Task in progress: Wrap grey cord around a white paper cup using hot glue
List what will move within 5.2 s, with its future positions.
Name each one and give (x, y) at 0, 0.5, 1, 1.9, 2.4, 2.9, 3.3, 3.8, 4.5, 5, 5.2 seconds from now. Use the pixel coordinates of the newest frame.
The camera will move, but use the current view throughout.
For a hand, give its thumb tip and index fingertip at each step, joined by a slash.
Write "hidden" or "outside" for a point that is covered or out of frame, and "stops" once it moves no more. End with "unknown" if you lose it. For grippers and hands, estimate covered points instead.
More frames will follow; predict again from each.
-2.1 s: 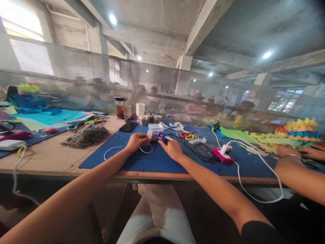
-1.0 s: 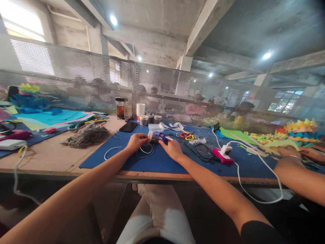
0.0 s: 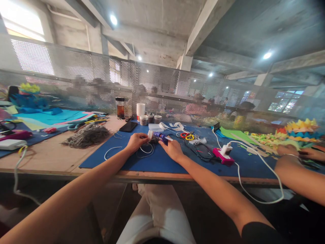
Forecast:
white paper cup partly wrapped in grey cord: (152, 136) (152, 136) (151, 135) (151, 134) (152, 134) (153, 131) (156, 128) (156, 124) (158, 130) (160, 132) (160, 132)
blue hot glue gun: (162, 138) (162, 138) (162, 138) (161, 139) (170, 146) (174, 148) (171, 149) stops
left hand: (150, 138)/(149, 139) (150, 139)/(149, 139) (150, 138)/(149, 139) (149, 138)/(149, 139) (149, 136)/(148, 137) (150, 134)/(148, 135) (153, 130)/(152, 131) (151, 126)/(151, 127) (154, 132)/(154, 131) (156, 134)/(156, 134) (156, 135)/(156, 134)
right hand: (160, 142)/(163, 138) (160, 142)/(163, 139) (160, 142)/(163, 139) (160, 143)/(163, 141) (174, 152)/(175, 143) (178, 153)/(178, 143) (178, 145)/(176, 139) (154, 132)/(155, 133) (162, 124)/(162, 125) stops

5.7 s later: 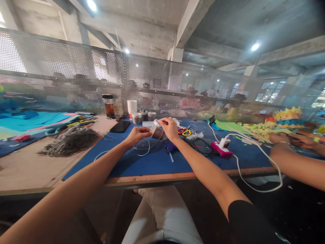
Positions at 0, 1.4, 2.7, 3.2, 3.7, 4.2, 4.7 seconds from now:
white paper cup partly wrapped in grey cord: (157, 131) (158, 131) (153, 127) (149, 126) stops
blue hot glue gun: (170, 148) (170, 148) (170, 148) (170, 148) (170, 148) (171, 147) (168, 127)
left hand: (152, 134)/(152, 134) (153, 134)/(154, 134) (145, 125)/(148, 125) (144, 126)/(144, 126) (144, 127)/(144, 127) stops
right hand: (160, 121)/(159, 122) (159, 124)/(160, 126) (152, 132)/(156, 120) (154, 128)/(153, 121) (173, 141)/(173, 138) (179, 150)/(174, 145) (168, 133)/(167, 128)

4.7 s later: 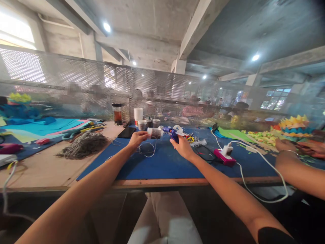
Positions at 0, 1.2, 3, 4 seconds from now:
white paper cup partly wrapped in grey cord: (154, 134) (159, 142) stops
blue hot glue gun: (172, 134) (178, 127) (176, 128) (175, 127)
length of grey cord: (148, 155) (150, 148) (148, 150) (148, 150)
left hand: (151, 135)/(151, 134) (155, 142)/(154, 142) unknown
right hand: (172, 139)/(171, 135) (173, 129)/(174, 133) (170, 130)/(172, 135) (170, 130)/(172, 136)

